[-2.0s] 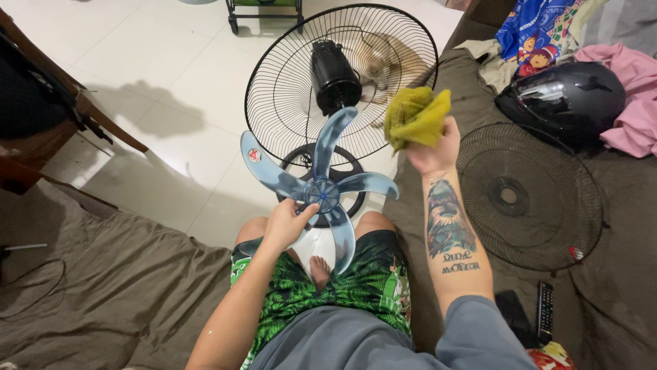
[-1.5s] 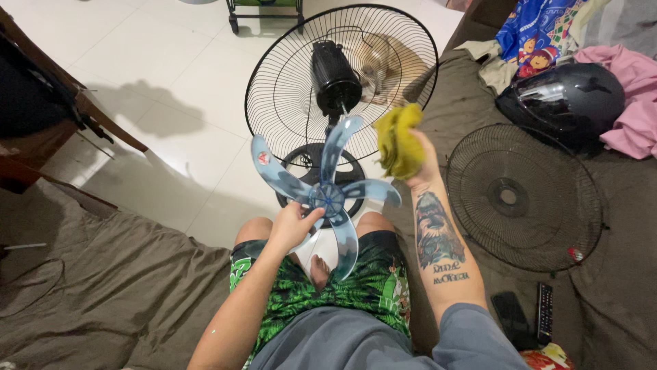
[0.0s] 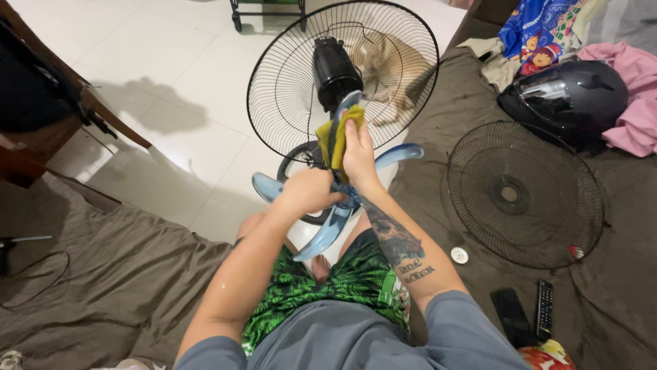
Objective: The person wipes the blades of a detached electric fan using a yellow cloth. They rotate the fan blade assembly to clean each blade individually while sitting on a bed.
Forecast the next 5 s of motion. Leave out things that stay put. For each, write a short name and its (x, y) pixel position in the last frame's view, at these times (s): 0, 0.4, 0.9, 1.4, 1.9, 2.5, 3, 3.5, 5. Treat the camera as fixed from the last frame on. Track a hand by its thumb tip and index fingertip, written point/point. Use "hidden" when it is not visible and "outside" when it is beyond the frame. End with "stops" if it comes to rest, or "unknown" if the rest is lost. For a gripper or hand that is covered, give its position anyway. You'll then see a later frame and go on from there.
translucent blue fan blade assembly: (343, 195) (355, 198) (358, 187) (321, 129) (326, 130) (326, 152) (323, 158) (304, 145) (335, 171)
yellow cloth: (338, 137) (377, 103) (346, 134) (375, 150) (351, 171) (368, 162) (376, 160) (393, 146) (380, 115)
left hand: (345, 201)/(325, 189) (354, 211)/(334, 195) (356, 202)/(333, 191) (320, 147)/(321, 143) (326, 152)/(330, 148) (323, 161)/(292, 132) (318, 167)/(306, 166) (302, 154)/(303, 151) (335, 182)/(318, 183)
right hand: (351, 120)/(342, 114) (390, 85)/(379, 87) (356, 122)/(354, 113) (385, 136)/(380, 129) (340, 173)/(342, 158) (363, 170)/(362, 157) (378, 162)/(369, 153) (418, 141)/(404, 126) (382, 114)/(383, 102)

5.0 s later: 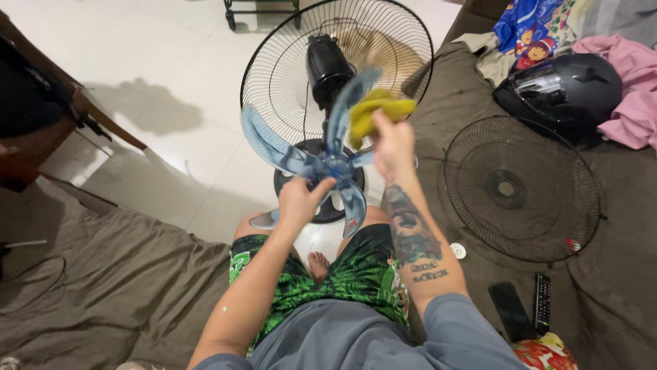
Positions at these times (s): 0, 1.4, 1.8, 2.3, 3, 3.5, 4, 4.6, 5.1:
translucent blue fan blade assembly: (333, 170) (443, 215) (473, 210) (484, 218) stops
yellow cloth: (376, 113) (489, 191) (508, 206) (489, 200) (346, 191) (335, 184) (332, 184) (321, 209) (310, 214)
left hand: (333, 181)/(316, 182) (441, 216)/(433, 221) (474, 212)/(464, 218) (464, 209)/(462, 208) (331, 188)/(333, 190) (318, 178)/(318, 179) (322, 177)/(324, 174) (311, 183)/(306, 184) (311, 195)/(310, 196)
right hand: (378, 112)/(379, 99) (495, 187)/(500, 177) (515, 201)/(517, 192) (498, 195)/(499, 187) (346, 184)/(343, 176) (339, 181)/(335, 175) (338, 182)/(338, 171) (325, 188)/(325, 176) (313, 216)/(312, 205)

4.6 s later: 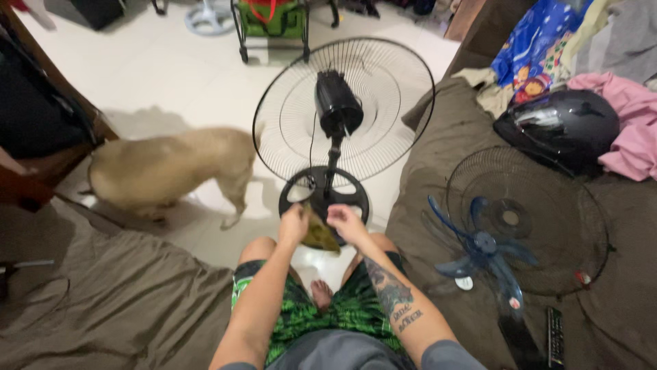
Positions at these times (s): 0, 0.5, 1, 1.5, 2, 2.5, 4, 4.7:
yellow cloth: (319, 232) (308, 238) (319, 237) (320, 238) (320, 217) (321, 238) (328, 229) (319, 214)
left hand: (310, 207)/(304, 207) (310, 218)/(308, 220) (313, 222)/(304, 219) (316, 223)/(310, 222) (319, 228)/(312, 222) (316, 230)/(308, 211) (333, 238)/(326, 233) (310, 184)/(322, 198)
right hand: (323, 211)/(324, 200) (311, 239)/(311, 229) (325, 210)/(322, 211) (326, 234)/(320, 230) (322, 222)/(317, 219) (320, 220)/(319, 219) (324, 207)/(322, 203) (322, 201)/(319, 193)

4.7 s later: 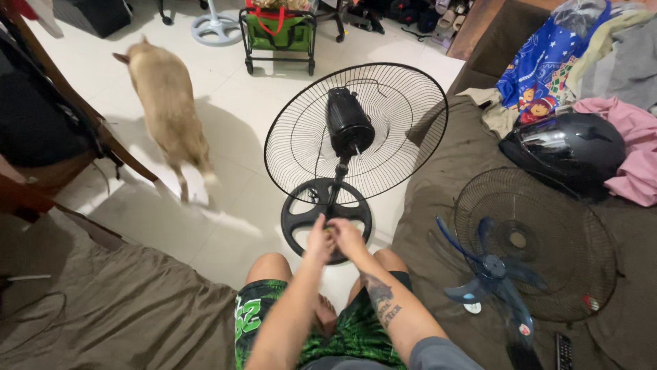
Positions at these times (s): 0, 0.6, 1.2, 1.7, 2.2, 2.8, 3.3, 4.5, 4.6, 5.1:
yellow cloth: (331, 236) (326, 252) (329, 258) (335, 234) (335, 204) (330, 214) (334, 220) (327, 220) (324, 220) (341, 214)
left hand: (323, 205)/(334, 219) (335, 246)/(334, 235) (320, 248)/(316, 243) (298, 219)/(296, 218) (287, 181)/(294, 181) (321, 182)/(328, 186) (336, 197)/(339, 193) (319, 196)/(325, 193) (317, 195)/(323, 193) (315, 187)/(321, 186)
right hand: (334, 223)/(331, 214) (328, 243)/(326, 237) (343, 234)/(343, 232) (370, 204)/(370, 204) (388, 179)/(387, 178) (353, 187)/(357, 184) (347, 199)/(344, 191) (359, 221)/(348, 213) (356, 228)/(349, 225) (364, 198)/(362, 191)

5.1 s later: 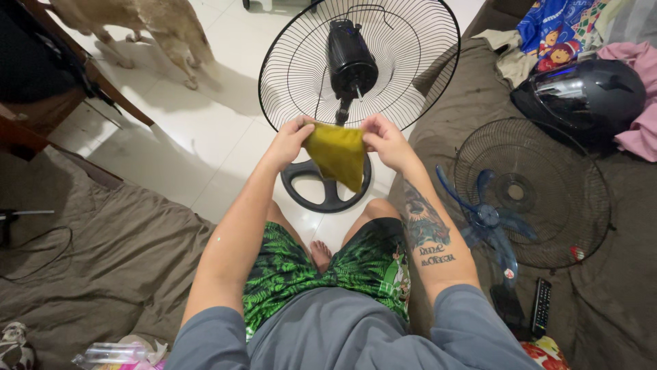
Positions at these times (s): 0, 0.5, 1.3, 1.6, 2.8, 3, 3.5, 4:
yellow cloth: (338, 152) (326, 173) (347, 135) (355, 142) (397, 149) (444, 182) (568, 241) (556, 239)
left hand: (311, 123)/(317, 122) (318, 138)/(322, 140) (325, 134)/(323, 112) (332, 128)/(332, 121) (400, 173)/(408, 159) (436, 212)/(453, 193) (481, 208)/(474, 197) (514, 235)/(498, 197)
right hand: (362, 135)/(360, 127) (351, 168)/(350, 146) (373, 138)/(373, 122) (387, 133)/(384, 124) (429, 169)/(408, 165) (470, 181)/(442, 173) (580, 241)/(584, 236) (565, 241)/(564, 235)

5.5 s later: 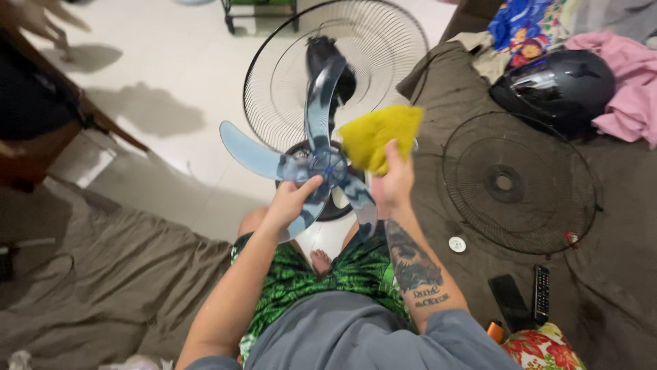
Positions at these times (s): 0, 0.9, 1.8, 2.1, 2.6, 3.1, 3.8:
translucent blue fan blade assembly: (327, 166) (314, 179) (313, 172) (314, 179) (313, 190) (327, 190) (304, 179)
yellow cloth: (380, 137) (310, 152) (338, 127) (331, 150) (343, 167) (355, 157) (416, 149)
left hand: (318, 180)/(320, 170) (311, 189)/(313, 175) (300, 179)/(297, 164) (299, 184)/(301, 170) (303, 194)/(301, 177) (311, 191)/(315, 178) (287, 184)/(288, 172)
right hand: (394, 144)/(393, 129) (309, 173)/(308, 152) (337, 139)/(353, 108) (330, 166)/(319, 137) (347, 176)/(341, 151) (331, 171)/(335, 153) (438, 123)/(420, 128)

